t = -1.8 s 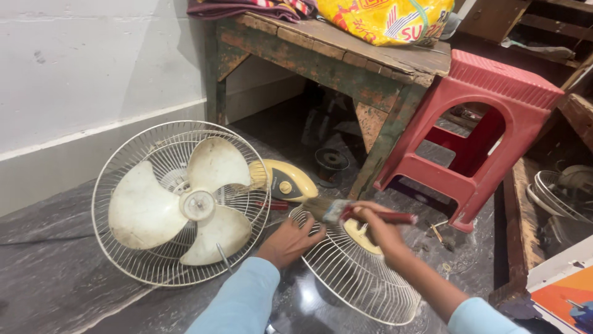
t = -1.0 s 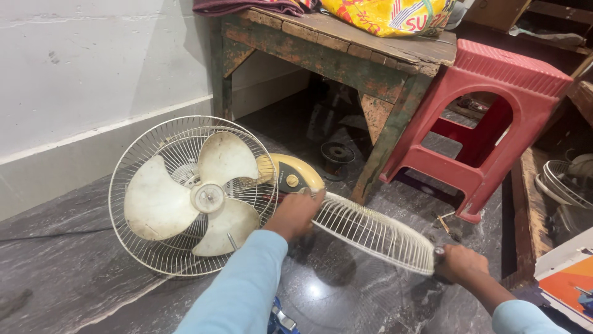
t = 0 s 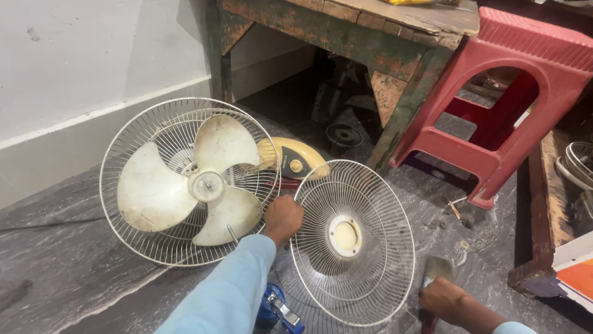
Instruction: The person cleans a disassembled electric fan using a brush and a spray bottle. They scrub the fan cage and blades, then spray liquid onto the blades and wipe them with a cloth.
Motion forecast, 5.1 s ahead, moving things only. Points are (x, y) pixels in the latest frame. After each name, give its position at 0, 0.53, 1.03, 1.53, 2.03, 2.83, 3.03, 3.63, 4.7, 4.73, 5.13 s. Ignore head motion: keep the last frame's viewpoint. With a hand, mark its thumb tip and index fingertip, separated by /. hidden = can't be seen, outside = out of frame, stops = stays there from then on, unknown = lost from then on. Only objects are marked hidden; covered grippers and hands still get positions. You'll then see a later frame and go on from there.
white wire front fan grille: (349, 240) (347, 229) (345, 228) (360, 229) (352, 219) (366, 228) (361, 243) (367, 282) (335, 289) (335, 291) (335, 266)
paintbrush with red handle: (434, 289) (437, 297) (437, 297) (437, 297) (437, 297) (437, 297) (437, 297) (437, 297) (430, 296) (430, 295) (404, 233)
left hand: (297, 207)/(293, 209) (289, 200)/(285, 208) (280, 207)/(276, 210) (292, 206)/(294, 194) (306, 216)/(337, 206) (280, 221)/(313, 215) (273, 226)/(313, 218) (263, 218)/(266, 204) (297, 210)/(283, 209) (302, 213)/(283, 213) (307, 191)/(301, 190)
right hand: (433, 309)/(435, 306) (408, 253)/(413, 266) (409, 254)/(412, 259) (436, 208)/(440, 203) (423, 180)/(419, 167) (411, 163)/(415, 162) (410, 176)/(413, 175) (434, 249)/(439, 247) (418, 311)/(432, 304) (419, 311)/(428, 306) (406, 252)/(411, 247)

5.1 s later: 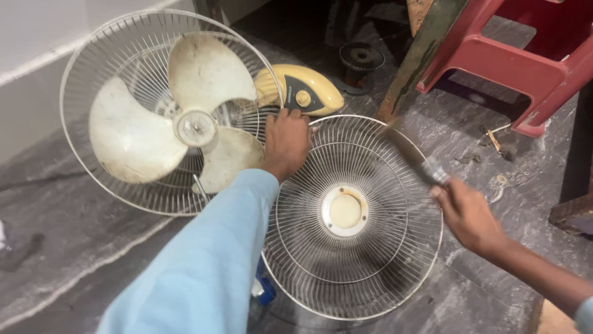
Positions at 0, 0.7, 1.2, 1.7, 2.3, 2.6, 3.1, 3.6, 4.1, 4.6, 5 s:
white wire front fan grille: (347, 213) (348, 203) (334, 171) (322, 171) (327, 129) (272, 29) (314, 55) (289, 43) (346, 72) (348, 89) (341, 127)
paintbrush with red handle: (434, 173) (435, 196) (434, 134) (430, 160) (453, 144) (325, 282) (378, 176) (480, 164) (465, 277) (403, 273) (444, 190)
left hand: (312, 128)/(305, 128) (298, 121)/(303, 114) (278, 98)/(282, 90) (275, 88)/(278, 84) (246, 33)/(248, 31) (168, 50)/(168, 51) (196, 48)/(191, 51) (161, 54)/(168, 69) (237, 64)/(234, 76) (244, 82)/(240, 90) (250, 102)/(246, 107)
right hand: (433, 195)/(440, 189) (440, 201)/(450, 207) (444, 145)/(448, 162) (442, 174)/(447, 176) (454, 167)/(459, 177) (346, 280)/(347, 273) (389, 181)/(394, 192) (489, 174)/(490, 181) (479, 278)/(474, 275) (420, 268)/(417, 257) (445, 206)/(443, 203)

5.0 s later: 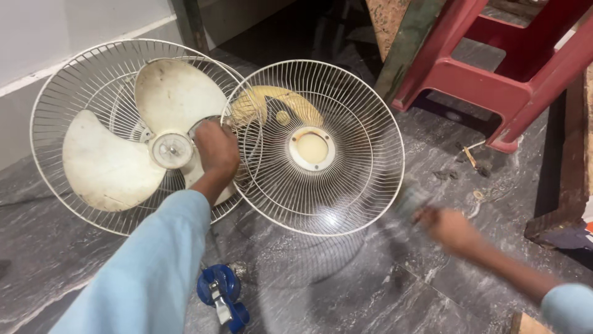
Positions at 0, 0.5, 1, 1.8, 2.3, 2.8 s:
white wire front fan grille: (312, 148) (318, 180) (359, 263) (335, 259) stops
paintbrush with red handle: (417, 208) (467, 202) (472, 203) (460, 207) (395, 161) (207, 160)
left hand: (225, 125)/(221, 130) (224, 134)/(217, 143) (313, 177)/(300, 177) (306, 183)/(296, 182) (242, 174)/(239, 174) (165, 162)/(168, 155)
right hand: (419, 224)/(418, 221) (465, 207)/(466, 204) (482, 206)/(484, 205) (465, 209)/(478, 219) (401, 168)/(417, 176) (208, 172)/(216, 168)

